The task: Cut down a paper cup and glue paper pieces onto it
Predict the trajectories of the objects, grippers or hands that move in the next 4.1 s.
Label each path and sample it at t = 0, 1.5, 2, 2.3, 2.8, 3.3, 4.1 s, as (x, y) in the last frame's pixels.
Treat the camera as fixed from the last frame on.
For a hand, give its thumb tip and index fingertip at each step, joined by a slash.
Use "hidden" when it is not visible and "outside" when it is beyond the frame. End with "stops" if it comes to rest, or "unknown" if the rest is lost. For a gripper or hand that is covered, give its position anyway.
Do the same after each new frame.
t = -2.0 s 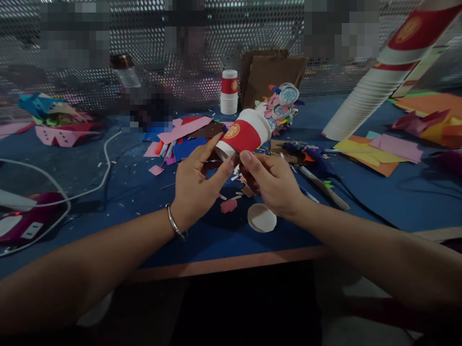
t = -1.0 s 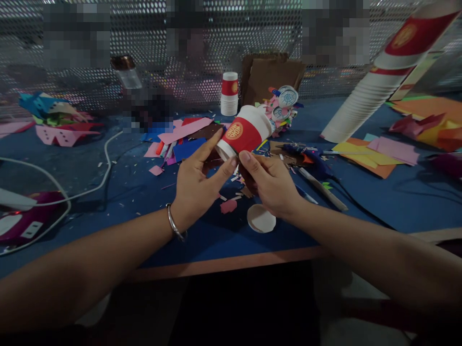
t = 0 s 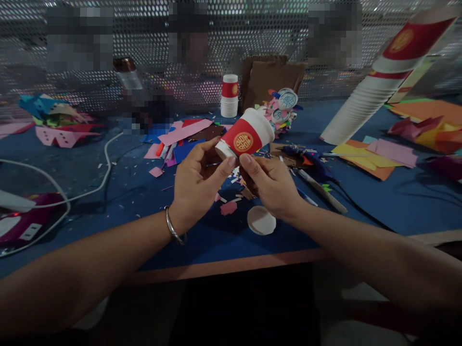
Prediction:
red and white paper cup: (246, 135) (246, 135) (243, 135) (242, 136) (242, 135) (250, 148) (250, 148)
left hand: (240, 159)/(225, 141) (231, 153)/(222, 139) (235, 157)/(219, 146) (234, 158)/(219, 146) (234, 158)/(217, 148) (234, 161)/(216, 142) (219, 155)/(222, 150)
right hand: (239, 153)/(252, 183) (238, 153)/(251, 183) (235, 154)/(250, 183) (235, 154)/(250, 184) (235, 155)/(250, 182) (236, 153)/(252, 181) (264, 127)/(279, 134)

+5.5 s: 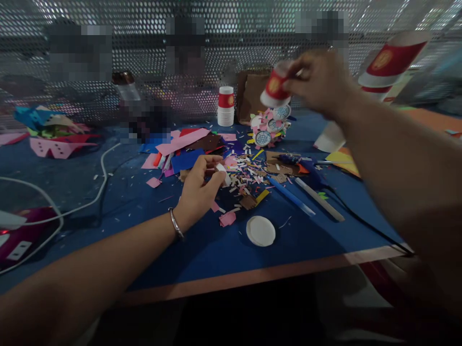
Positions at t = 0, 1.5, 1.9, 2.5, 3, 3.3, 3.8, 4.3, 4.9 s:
red and white paper cup: (277, 86) hidden (378, 77) stops
white paper cup base: (222, 173) (223, 173) (219, 173) (233, 176) (234, 175) (235, 176) (236, 178) (231, 173) (229, 169)
small dark thread snips: hidden (352, 62) (256, 151) (249, 166) (248, 165) (249, 167) (250, 166) (262, 153) hidden
left hand: (222, 172)/(221, 162) (222, 171)/(224, 162) (215, 165)/(221, 160) (238, 181)/(235, 160) (240, 183)/(234, 160) (243, 188)/(236, 162) (249, 191)/(237, 163) (243, 186)/(230, 159) (240, 182)/(232, 159)
right hand: (273, 98)/(273, 93) (326, 93)/(327, 87) (245, 159)/(254, 161) (239, 177)/(244, 178) (238, 179)/(243, 173) (236, 176)/(244, 178) (241, 173)/(248, 177) (246, 162)/(260, 172) (242, 173)/(258, 188)

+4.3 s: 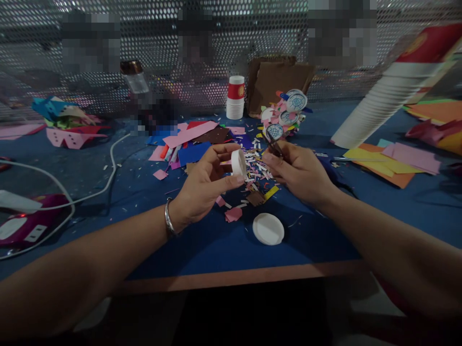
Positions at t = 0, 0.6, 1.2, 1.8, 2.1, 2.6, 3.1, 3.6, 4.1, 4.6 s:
white paper cup base: (239, 166) (237, 161) (235, 163) (235, 163) (237, 166) (237, 166) (243, 193) (242, 199) (245, 197) (239, 179)
small dark thread snips: (274, 145) hidden hidden hidden hidden hidden (264, 173) (257, 174) (264, 163) (259, 161)
left hand: (252, 180)/(239, 151) (248, 177)/(240, 151) (243, 178)/(242, 151) (240, 182)/(239, 152) (240, 185)/(243, 154) (239, 184)/(244, 154) (251, 176)/(242, 195) (255, 193)/(244, 202) (274, 197)/(249, 201) (258, 171)/(239, 180)
right hand: (255, 155)/(271, 166) (252, 166)/(268, 184) (250, 170)/(269, 188) (254, 164)/(274, 184) (254, 165)/(274, 184) (256, 164)/(274, 185) (244, 182)/(261, 181) (244, 189)/(257, 192) (252, 184)/(262, 183) (260, 162)/(271, 181)

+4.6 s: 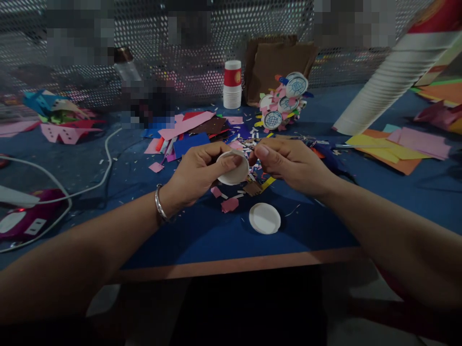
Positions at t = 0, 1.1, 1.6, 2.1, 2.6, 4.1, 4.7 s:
white paper cup base: (232, 168) (236, 173) (233, 176) (234, 173) (232, 178) (233, 171) (234, 154)
small dark thread snips: (253, 148) (251, 157) (250, 161) (250, 157) (250, 161) (268, 145) (262, 151)
left hand: (252, 159)/(233, 169) (257, 171)/(238, 175) (254, 172)/(239, 176) (250, 169)/(238, 173) (252, 175)/(237, 176) (250, 169)/(236, 171) (245, 160)/(224, 154)
right hand: (252, 148)/(266, 169) (244, 166)/(266, 176) (243, 170)/(269, 178) (245, 164)/(274, 175) (243, 170)/(271, 178) (251, 156)/(268, 161) (240, 166)/(245, 160)

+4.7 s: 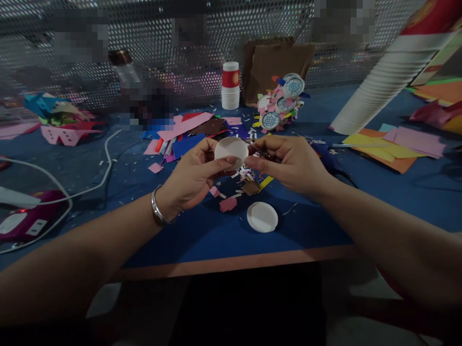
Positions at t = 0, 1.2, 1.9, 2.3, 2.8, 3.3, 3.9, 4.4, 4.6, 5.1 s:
white paper cup base: (231, 154) (230, 155) (228, 152) (228, 153) (224, 148) (228, 152) (231, 156) (229, 158) (228, 169) (236, 189)
small dark thread snips: (258, 151) (255, 143) hidden hidden hidden hidden hidden (248, 155) (251, 160) (250, 167)
left hand: (242, 159)/(221, 155) (236, 175)/(237, 142) (234, 173)/(235, 140) (234, 173)/(236, 139) (233, 167)/(230, 137) (234, 173)/(235, 140) (236, 174)/(241, 143) (236, 161)/(237, 161) (230, 153)/(229, 176) (259, 188)/(238, 198)
right hand: (237, 166)/(242, 160) (252, 146)/(253, 158) (237, 171)/(249, 170) (239, 172)/(253, 172) (237, 174)/(254, 175) (239, 167)/(255, 171) (241, 167)/(258, 173) (239, 170)/(256, 169) (237, 178)/(256, 169) (236, 185)/(247, 182)

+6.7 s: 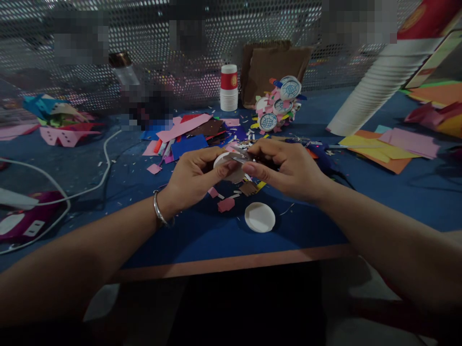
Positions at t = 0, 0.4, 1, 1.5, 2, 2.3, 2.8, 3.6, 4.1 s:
white paper cup base: (229, 166) (231, 168) (231, 171) (231, 173) (231, 173) (233, 175) (231, 175) (232, 177) (229, 173)
left hand: (247, 167)/(238, 172) (242, 172)/(242, 170) (246, 177)/(239, 176) (252, 178)/(235, 179) (252, 174)/(236, 175) (251, 173)/(236, 178) (252, 174)/(238, 174) (253, 179)/(233, 182) (246, 174)/(233, 173)
right hand: (238, 172)/(245, 168) (237, 177)/(255, 174) (236, 175)/(265, 177) (236, 170)/(257, 178) (234, 167)/(256, 174) (232, 168)/(256, 175) (233, 166)/(254, 175) (231, 167)/(255, 181) (239, 156)/(254, 168)

